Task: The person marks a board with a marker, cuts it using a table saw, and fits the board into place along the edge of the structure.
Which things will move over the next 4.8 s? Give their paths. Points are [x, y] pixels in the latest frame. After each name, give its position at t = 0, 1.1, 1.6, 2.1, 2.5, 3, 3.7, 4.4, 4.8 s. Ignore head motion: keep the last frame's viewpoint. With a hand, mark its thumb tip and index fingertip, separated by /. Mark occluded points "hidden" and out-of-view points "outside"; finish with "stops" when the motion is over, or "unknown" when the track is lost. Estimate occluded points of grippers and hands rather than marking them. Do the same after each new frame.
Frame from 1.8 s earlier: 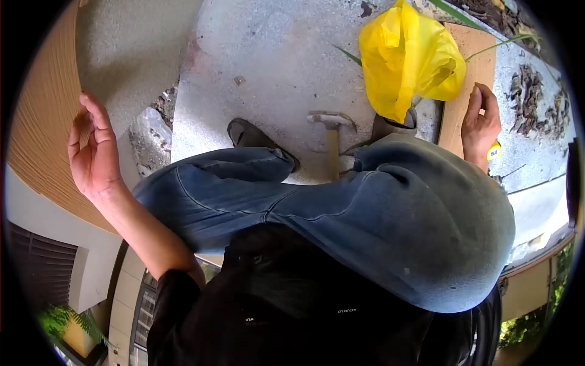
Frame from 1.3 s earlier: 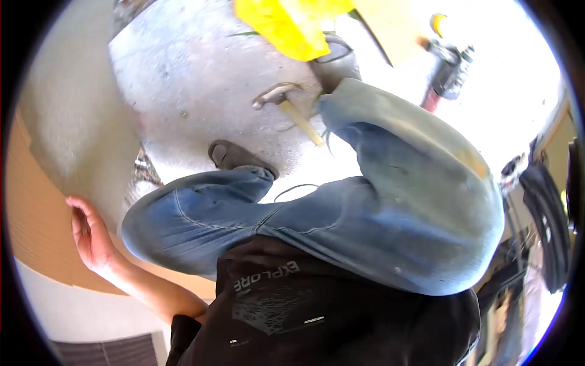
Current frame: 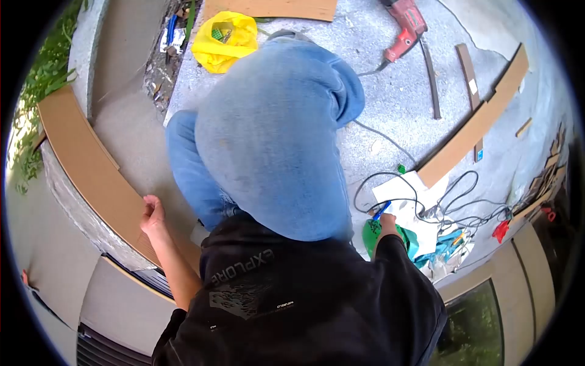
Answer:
tan wood-grain board with notched edge: [87, 165] [85, 165] [86, 165] [95, 164] [107, 171] [96, 186] [94, 212] [94, 202] [100, 179]
blue marker pen: [381, 211] hidden hidden outside [187, 97] [148, 117] [117, 230] [117, 230] [90, 197]
blue marker cap: [388, 203] hidden hidden outside [210, 87] [231, 151] stops
left hand: [143, 205]/[141, 200] [145, 207]/[143, 201] [141, 207]/[142, 202] [147, 208]/[144, 204] [148, 210]/[145, 207] [143, 219]/[145, 210] [144, 222]/[146, 210] [152, 214]/[149, 206] [152, 214]/[149, 207]
right hand: [376, 211]/[386, 216] [380, 185]/[385, 188] [394, 162]/[398, 163] [291, 1]/[297, 0] [187, 100]/[187, 96] [153, 126]/[153, 123] [125, 237]/[114, 240] [125, 237]/[114, 241] [98, 204]/[90, 202]

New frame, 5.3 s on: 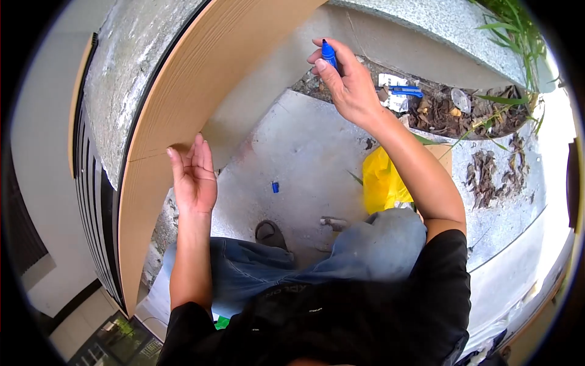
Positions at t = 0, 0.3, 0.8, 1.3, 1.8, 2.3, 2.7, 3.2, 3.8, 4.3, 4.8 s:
tan wood-grain board with notched edge: [219, 44] [226, 23] outside outside outside stops
blue marker pen: [329, 57] [345, 43] [324, 20] [316, 10] [315, 9] [319, 9] [321, 10] [325, 11] [332, 13] [334, 17] [318, 11]
right hand: [320, 64]/[322, 45] [336, 50]/[339, 43] [322, 28]/[324, 27] [313, 16]/[314, 17] [311, 14]/[312, 15] [317, 13]/[315, 16] [320, 15]/[316, 18] [325, 17]/[320, 22] [332, 19]/[326, 24] [335, 24]/[329, 22] [317, 17]/[315, 19]

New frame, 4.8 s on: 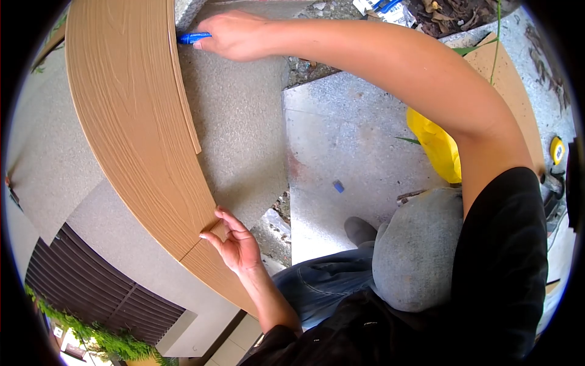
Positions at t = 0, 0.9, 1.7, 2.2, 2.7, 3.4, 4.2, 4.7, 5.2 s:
tan wood-grain board with notched edge: [126, 78] hidden hidden hidden [127, 79] [178, 164] [210, 244] [174, 154] [165, 145]
blue marker pen: [195, 38] [189, 40] [194, 36] [197, 32] [212, 25] [339, 157] [322, 179] [335, 186] [291, 134]
blue marker cap: [338, 187] [338, 187] [338, 187] [338, 187] [338, 187] [338, 187] [338, 187] [321, 166] [284, 123]
right hand: [196, 47]/[207, 41] [185, 49]/[198, 44] [195, 43]/[209, 43] [199, 39]/[212, 40] [213, 38]/[222, 36] [345, 163]/[345, 155] [325, 174]/[322, 173] [340, 189]/[337, 182] [270, 141]/[273, 132]

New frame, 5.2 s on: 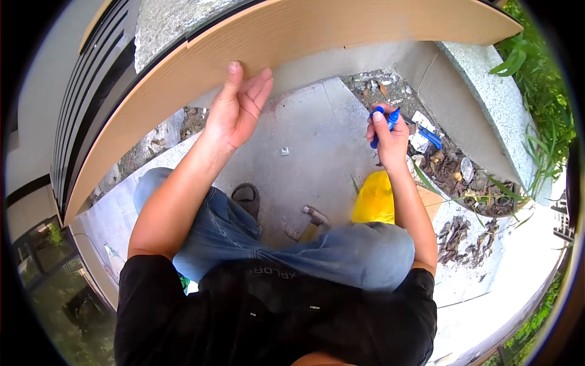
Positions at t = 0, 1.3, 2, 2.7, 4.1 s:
tan wood-grain board with notched edge: [366, 20] outside outside outside outside
blue marker pen: [388, 126] outside [347, 49] [317, 95] [288, 157]
blue marker cap: [377, 113] outside [309, 17] [253, 64] [276, 159]
left hand: [229, 63]/[249, 61] [62, 72]/[80, 62] [97, 59]/[112, 61] [238, 99]/[231, 41] [241, 128]/[243, 88]

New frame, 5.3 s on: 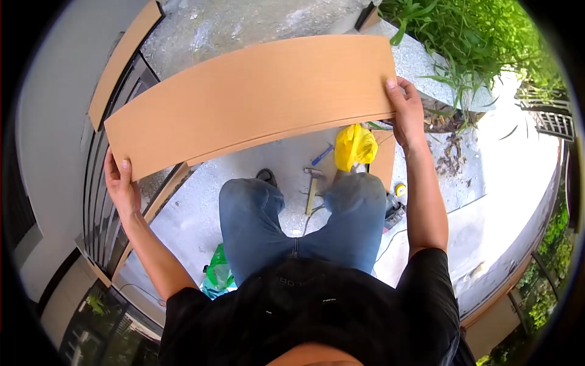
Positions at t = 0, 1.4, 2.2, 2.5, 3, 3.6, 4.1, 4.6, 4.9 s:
tan wood-grain board with notched edge: [256, 96] outside outside outside outside outside outside outside outside
left hand: [125, 158]/[116, 144] outside outside outside outside outside outside outside outside
right hand: [388, 80]/[387, 82] outside outside outside outside outside outside outside outside

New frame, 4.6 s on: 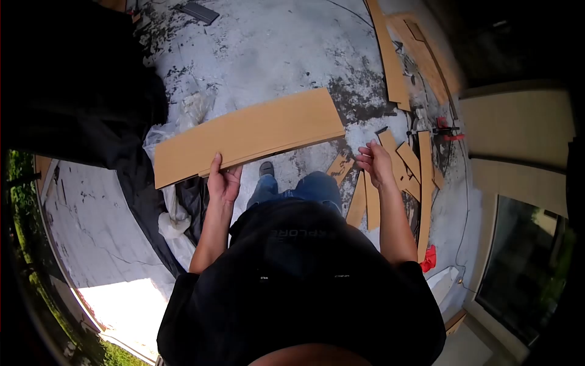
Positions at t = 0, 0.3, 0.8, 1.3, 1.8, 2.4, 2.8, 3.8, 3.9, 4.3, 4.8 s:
tan wood-grain board with notched edge: [249, 133] [275, 22] outside outside outside outside outside outside stops
left hand: [216, 156]/[221, 149] [245, 31]/[249, 31] outside outside outside outside outside outside outside outside outside
right hand: [374, 141]/[366, 145] [392, 107]/[388, 113] [383, 4]/[385, 9] outside outside outside outside outside outside outside outside

